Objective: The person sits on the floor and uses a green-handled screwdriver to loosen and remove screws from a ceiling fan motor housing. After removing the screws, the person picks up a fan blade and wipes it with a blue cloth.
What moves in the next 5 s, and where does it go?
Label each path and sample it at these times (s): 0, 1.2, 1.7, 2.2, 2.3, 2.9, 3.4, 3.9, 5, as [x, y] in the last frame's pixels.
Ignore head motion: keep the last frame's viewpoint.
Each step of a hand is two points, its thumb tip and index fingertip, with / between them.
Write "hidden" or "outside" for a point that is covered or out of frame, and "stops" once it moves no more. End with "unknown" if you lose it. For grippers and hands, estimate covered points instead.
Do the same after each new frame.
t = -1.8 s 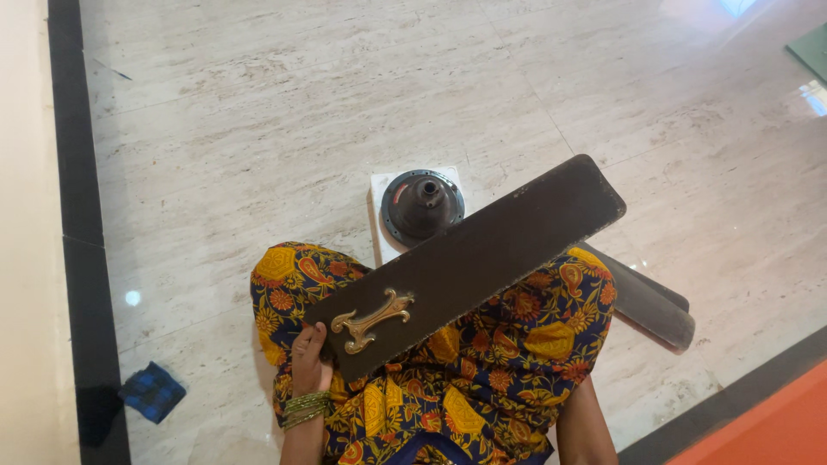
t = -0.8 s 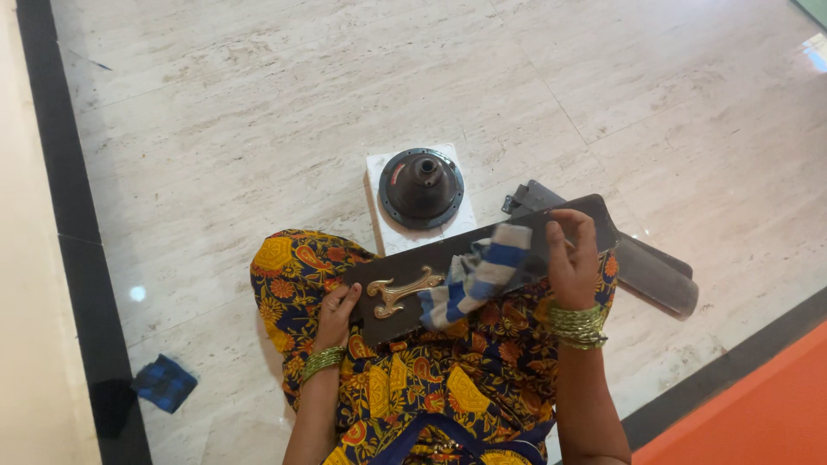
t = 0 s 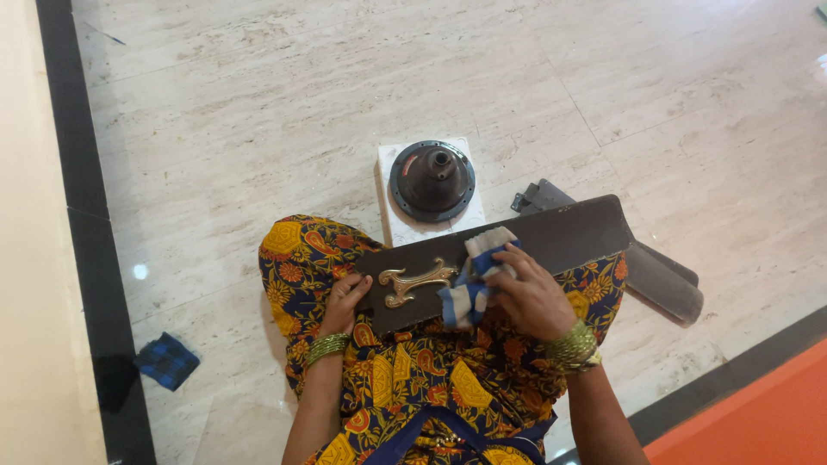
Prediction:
blue and grey striped cloth: [476, 275] [429, 248] [424, 279] [545, 235] [525, 234] [437, 240] [593, 229] [458, 282] [424, 276]
left hand: [368, 278]/[375, 283] [354, 268]/[374, 261] stops
right hand: [499, 295]/[490, 280] [411, 278]/[416, 239] [425, 319]/[412, 287] [524, 265]/[534, 230] [500, 264]/[509, 228] [425, 277]/[422, 239] [570, 253]/[585, 221] [454, 319]/[451, 291] [421, 306]/[416, 276]

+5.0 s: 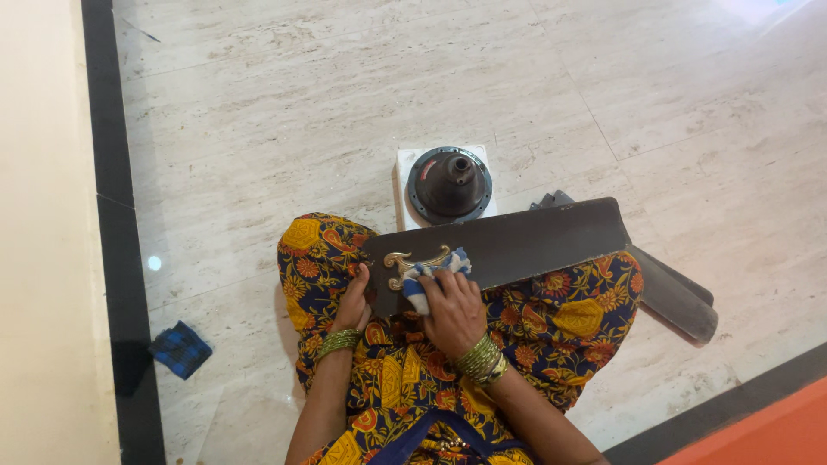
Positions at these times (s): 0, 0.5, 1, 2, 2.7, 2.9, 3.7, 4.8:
dark brown fan blade with gold ornament: [496, 253] [510, 257] [491, 272] [501, 274] stops
blue and grey striped cloth: [433, 276] [473, 263] [396, 254] [594, 257] [444, 246] [404, 250] [444, 284] [476, 284]
right hand: [429, 306]/[425, 276] [461, 296]/[468, 259] [360, 308]/[357, 265] [558, 260]/[586, 236] [429, 270]/[427, 239] [391, 276]/[384, 245] [450, 316]/[434, 292] [468, 316]/[468, 279]

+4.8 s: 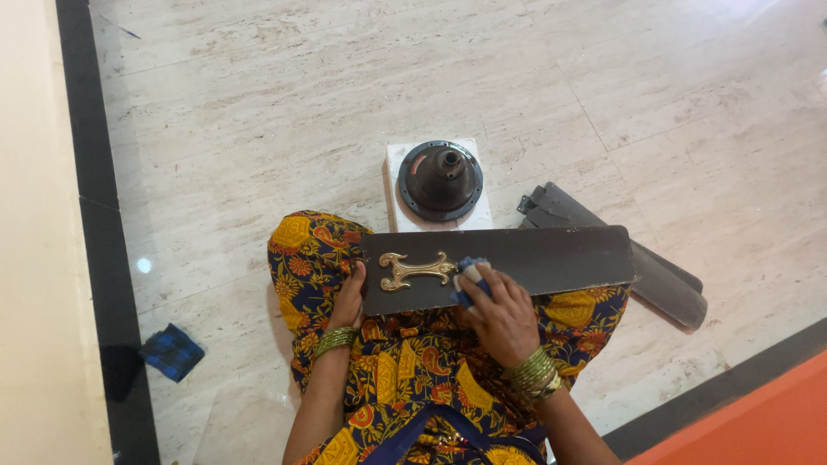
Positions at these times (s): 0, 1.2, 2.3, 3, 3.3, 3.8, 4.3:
blue and grey striped cloth: [472, 280] [423, 294] [368, 265] [580, 245] [557, 243] [531, 240] [440, 270]
left hand: [357, 263]/[377, 258] [360, 265]/[379, 262] [366, 267]/[384, 261] [370, 266]/[386, 264] [381, 275]/[387, 267] stops
right hand: [464, 313]/[464, 275] [436, 305]/[425, 288] [380, 282]/[365, 260] [578, 262]/[585, 234] [538, 259]/[564, 232] [516, 256]/[535, 234] [436, 302]/[432, 271]

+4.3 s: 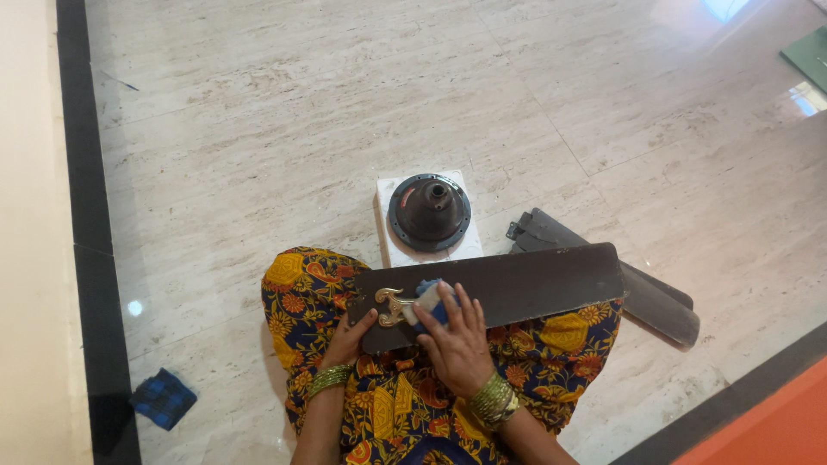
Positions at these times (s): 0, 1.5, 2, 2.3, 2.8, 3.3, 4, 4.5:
dark brown fan blade with gold ornament: [487, 292] [498, 304] [514, 296] [498, 299] [494, 296] stops
blue and grey striped cloth: [429, 301] [505, 280] [514, 315] [501, 336] [514, 276] [457, 281] [369, 300] [436, 310]
left hand: [373, 311]/[378, 303] [380, 335]/[371, 313] [344, 306]/[361, 275] [364, 304]/[362, 277] [360, 297]/[376, 288] [344, 292]/[377, 278] [331, 295]/[378, 289] [337, 291]/[377, 276]
right hand: [427, 332]/[421, 302] [507, 292]/[501, 267] [513, 312]/[508, 310] [512, 334]/[502, 309] [498, 293]/[516, 269] [451, 298]/[459, 265] [370, 324]/[354, 299] [447, 328]/[431, 306]

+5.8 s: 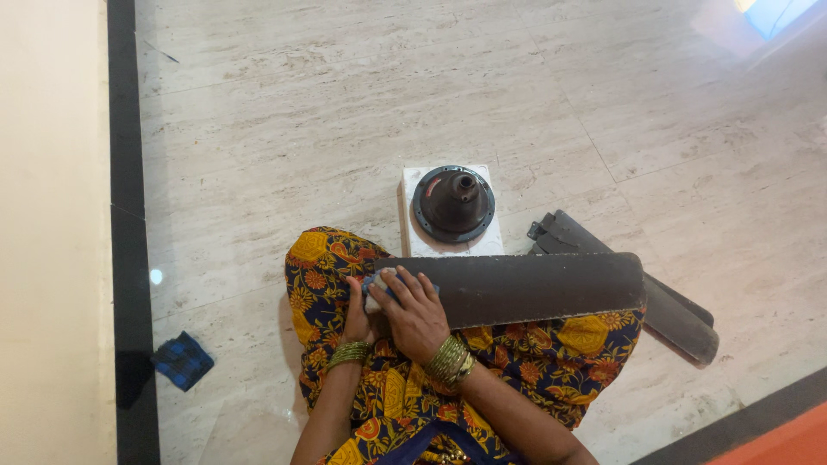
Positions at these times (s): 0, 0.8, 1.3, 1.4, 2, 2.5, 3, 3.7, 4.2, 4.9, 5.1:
blue and grey striped cloth: [385, 288] [456, 256] [546, 255] [560, 256] [571, 263] [529, 270] [479, 272] [434, 290] [427, 300] [402, 263] [393, 285]
left hand: [345, 277]/[393, 273] [366, 283]/[388, 269] [373, 284]/[390, 267] [373, 283]/[390, 270] [368, 282]/[389, 270] [372, 287]/[381, 275] [372, 283]/[383, 275] [366, 279]/[387, 275] stops
right hand: [390, 309]/[373, 283] [454, 273]/[455, 244] [541, 268]/[550, 243] [556, 268]/[568, 244] [561, 276]/[575, 253] [522, 287]/[530, 258] [470, 291]/[482, 258] [440, 314]/[426, 283] [434, 318]/[415, 296] [409, 284]/[388, 256] [399, 309]/[378, 280]

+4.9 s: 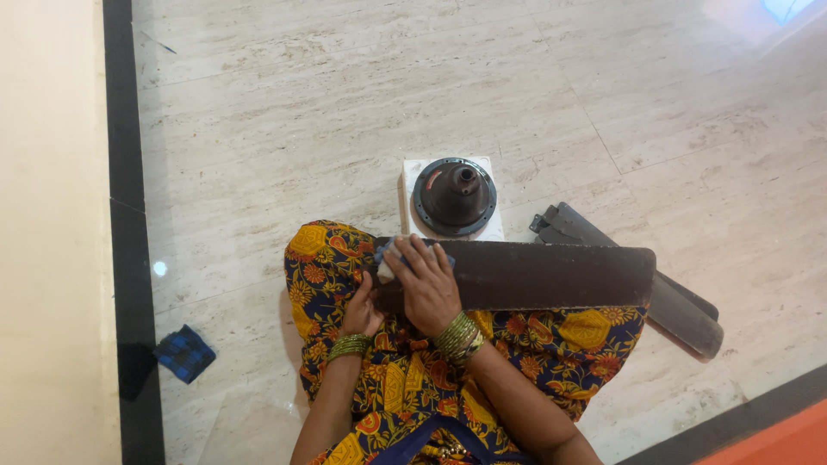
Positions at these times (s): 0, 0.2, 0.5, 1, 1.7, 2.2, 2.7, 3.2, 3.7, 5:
blue and grey striped cloth: [402, 257] [393, 279] [406, 293] [464, 281] [480, 263] [412, 261] [406, 271] [488, 248] [592, 254] [455, 251]
right hand: [409, 277]/[388, 249] [399, 303]/[378, 274] [414, 321]/[391, 296] [471, 305]/[456, 278] [471, 283]/[473, 252] [409, 287]/[400, 256] [416, 293]/[397, 266] [490, 268]/[489, 238] [582, 271]/[593, 248] [443, 271]/[446, 242]

